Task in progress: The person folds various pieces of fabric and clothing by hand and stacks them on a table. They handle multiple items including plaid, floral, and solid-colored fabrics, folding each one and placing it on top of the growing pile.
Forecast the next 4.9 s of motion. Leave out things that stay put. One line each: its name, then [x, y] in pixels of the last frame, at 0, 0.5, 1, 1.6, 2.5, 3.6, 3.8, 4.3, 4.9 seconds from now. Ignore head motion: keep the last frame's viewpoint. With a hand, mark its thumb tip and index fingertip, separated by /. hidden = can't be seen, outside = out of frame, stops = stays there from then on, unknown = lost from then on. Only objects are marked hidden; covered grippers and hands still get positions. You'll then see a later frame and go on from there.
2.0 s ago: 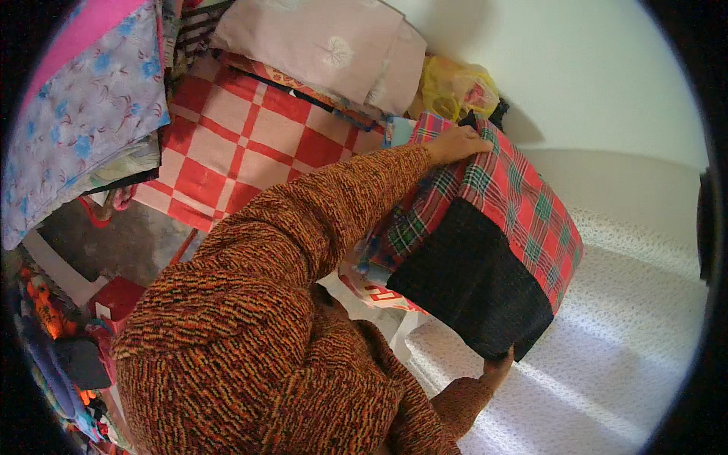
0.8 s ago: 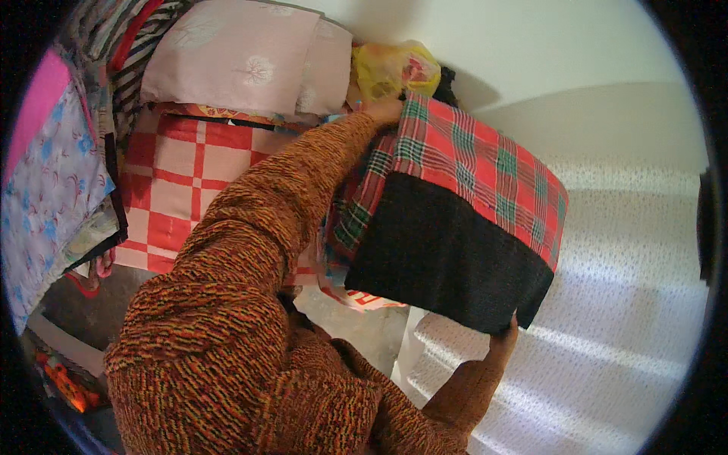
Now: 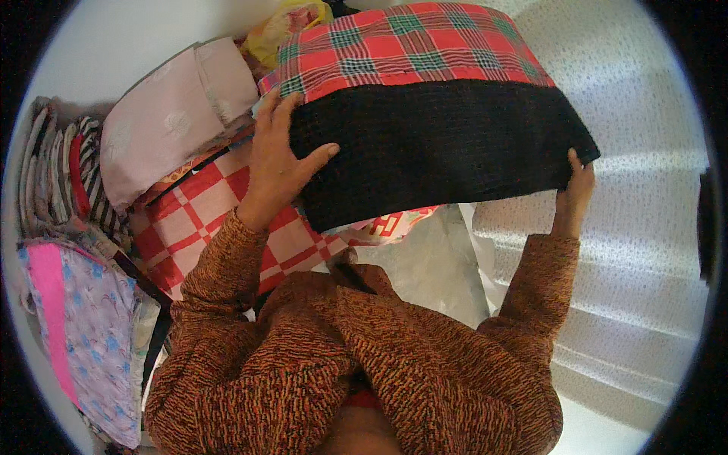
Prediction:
red plaid fabric bundle with black border: [430, 108] [441, 109] [436, 87] [418, 95] outside [404, 94] [397, 96] [402, 97] [426, 103]
left hand: [331, 146]/[299, 96] [310, 144]/[292, 101] [263, 64]/[272, 46] [270, 36]/[279, 16] outside [297, 154]/[278, 132] [299, 165]/[271, 147] [308, 165]/[292, 160] [271, 131]/[286, 128]
right hand: [571, 148]/[573, 139] [614, 72]/[606, 64] [597, 69]/[592, 61] [549, 150]/[546, 138] outside [555, 142]/[556, 130] [542, 144]/[550, 136] [535, 141]/[536, 134] [538, 135]/[533, 126]

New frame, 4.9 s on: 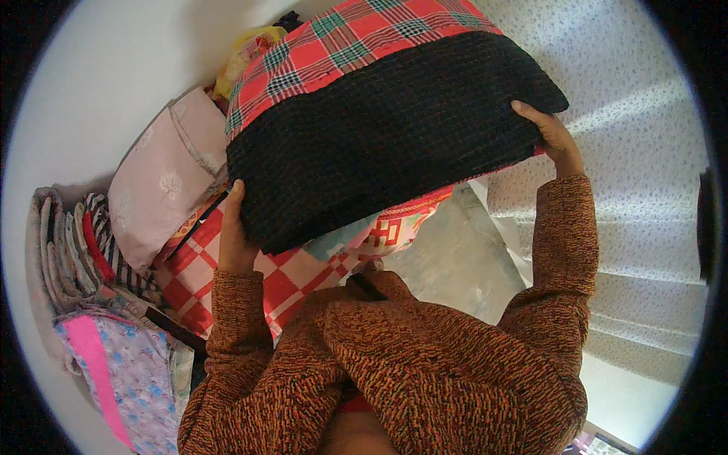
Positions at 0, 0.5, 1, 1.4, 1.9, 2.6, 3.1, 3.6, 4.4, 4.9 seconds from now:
red plaid fabric bundle with black border: [381, 108] [381, 96] [311, 5] [169, 17] [176, 157] [174, 172] [168, 170] [182, 167] [158, 175] [158, 175]
bright pink and blue plaid fabric: [341, 117] [341, 117] [341, 117] [341, 117] [341, 117] [341, 117] [341, 117] [341, 117] [341, 117] [360, 115]
left hand: [239, 183]/[258, 172] [239, 167]/[257, 157] [70, 143]/[69, 117] unknown
right hand: [517, 105]/[513, 94] [540, 69]/[529, 57] unknown

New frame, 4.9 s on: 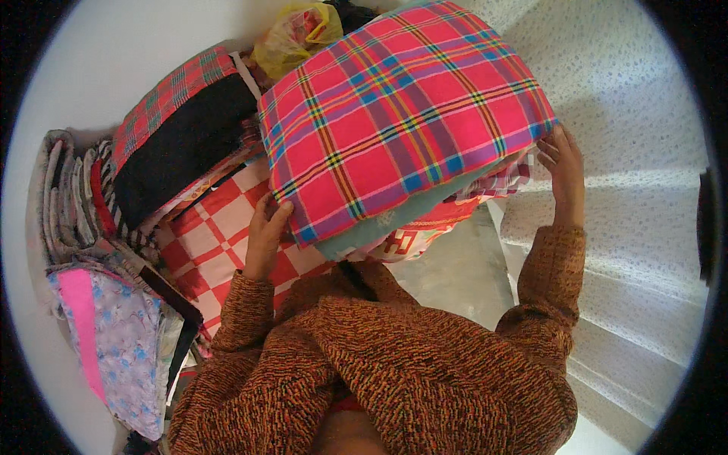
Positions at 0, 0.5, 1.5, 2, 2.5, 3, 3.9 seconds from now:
bright pink and blue plaid fabric: [404, 119] [409, 120] [397, 110] [405, 105] [367, 98] [189, 7] [177, 134]
left hand: [284, 201]/[278, 190] [284, 189]/[298, 186] [291, 181]/[303, 176] [298, 181]/[309, 173] [191, 183]/[205, 157] [41, 164]/[51, 146] [132, 188]/[122, 192]
right hand: [559, 126]/[552, 122] [544, 99]/[539, 103] [527, 103]/[533, 115] [541, 70]/[532, 68] outside unknown

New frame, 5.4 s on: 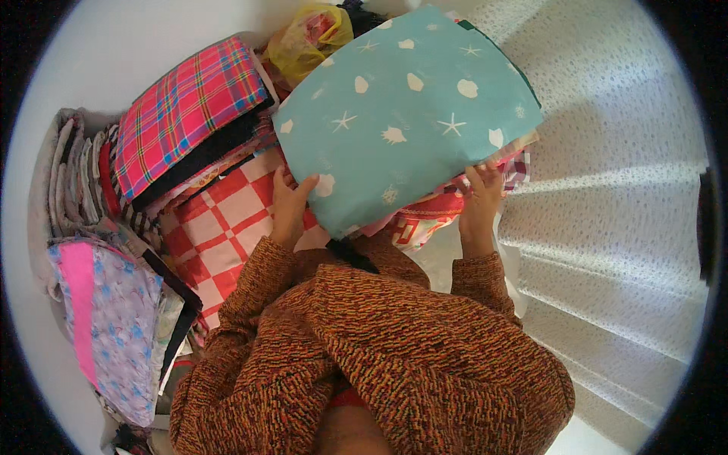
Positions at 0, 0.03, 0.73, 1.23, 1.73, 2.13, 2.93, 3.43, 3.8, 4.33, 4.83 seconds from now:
teal seashell-print fabric: [404, 119] [403, 119] [415, 111] [402, 124] [410, 107] [402, 124] [375, 123] [372, 124] [371, 142] [153, 34] [178, 125]
left hand: [316, 176]/[295, 163] [318, 178]/[295, 165] [317, 188]/[316, 190] [312, 185]/[316, 185] [288, 113]/[296, 107] [301, 189]/[301, 168] [316, 190]/[333, 187] [314, 181]/[315, 160] [266, 171]/[270, 138] [47, 121]/[59, 89] [127, 160]/[116, 161]
right hand: [470, 167]/[481, 157] [469, 169]/[477, 161] [435, 117]/[449, 104] [467, 145]/[469, 135] [469, 150]/[425, 141] [522, 118]/[522, 117] [519, 101]/[521, 97] [523, 117]/[520, 92] [572, 79]/[557, 53] outside [265, 99]/[273, 87]

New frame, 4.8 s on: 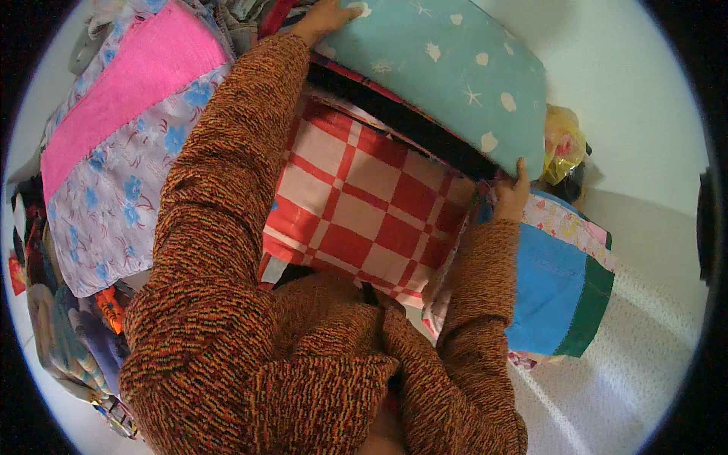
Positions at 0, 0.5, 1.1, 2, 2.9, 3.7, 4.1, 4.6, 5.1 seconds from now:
teal seashell-print fabric: [444, 71] [452, 80] [483, 97] [430, 113] [430, 113] [430, 113] [430, 113] [430, 113] hidden
blue and green patchwork fabric: [552, 279] [552, 279] [552, 279] [537, 289] [565, 345] [489, 65] [462, 77] [458, 72] [458, 72]
left hand: [359, 12]/outside [356, 14]/outside [408, 120]/[422, 87] [476, 285]/[468, 271] [555, 347]/[561, 320] outside outside [316, 23]/[304, 9] [476, 285]/[480, 269]
right hand: [510, 166]/[517, 158] [519, 167]/[519, 164] [495, 280]/[498, 266] [571, 340]/[573, 332] [638, 363]/[641, 351] [555, 163]/[571, 154] [540, 164]/[543, 157] [525, 201]/[531, 190] [500, 345]/[501, 336]

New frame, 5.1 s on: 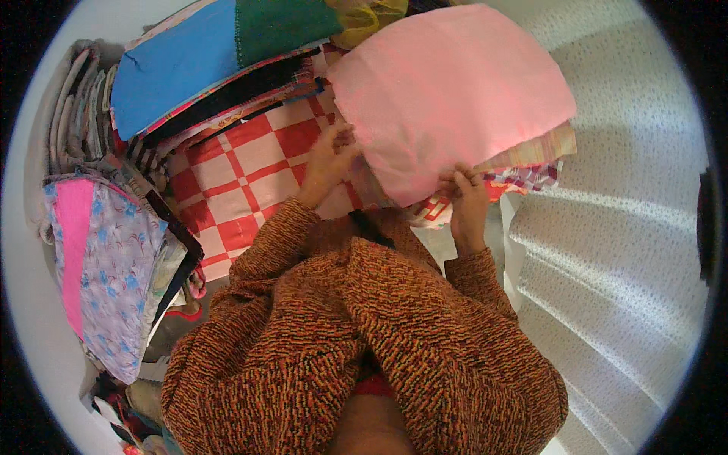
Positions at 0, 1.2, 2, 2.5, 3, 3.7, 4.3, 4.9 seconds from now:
light pink cloth: [449, 97] [461, 76] [449, 91] [452, 100] [454, 101] [474, 115] [494, 119] outside
left hand: [357, 144]/[353, 130] [403, 153]/[404, 122] [386, 170]/[388, 148] [385, 52]/[370, 45] [384, 45]/[378, 36] [464, 77]/[462, 63] [474, 177]/[476, 163] unknown
right hand: [459, 173]/[455, 164] [549, 120]/[534, 113] [540, 105]/[529, 97] [542, 113]/[530, 110] [543, 121]/[527, 113] [541, 141]/[571, 146] [600, 80]/[606, 65] unknown

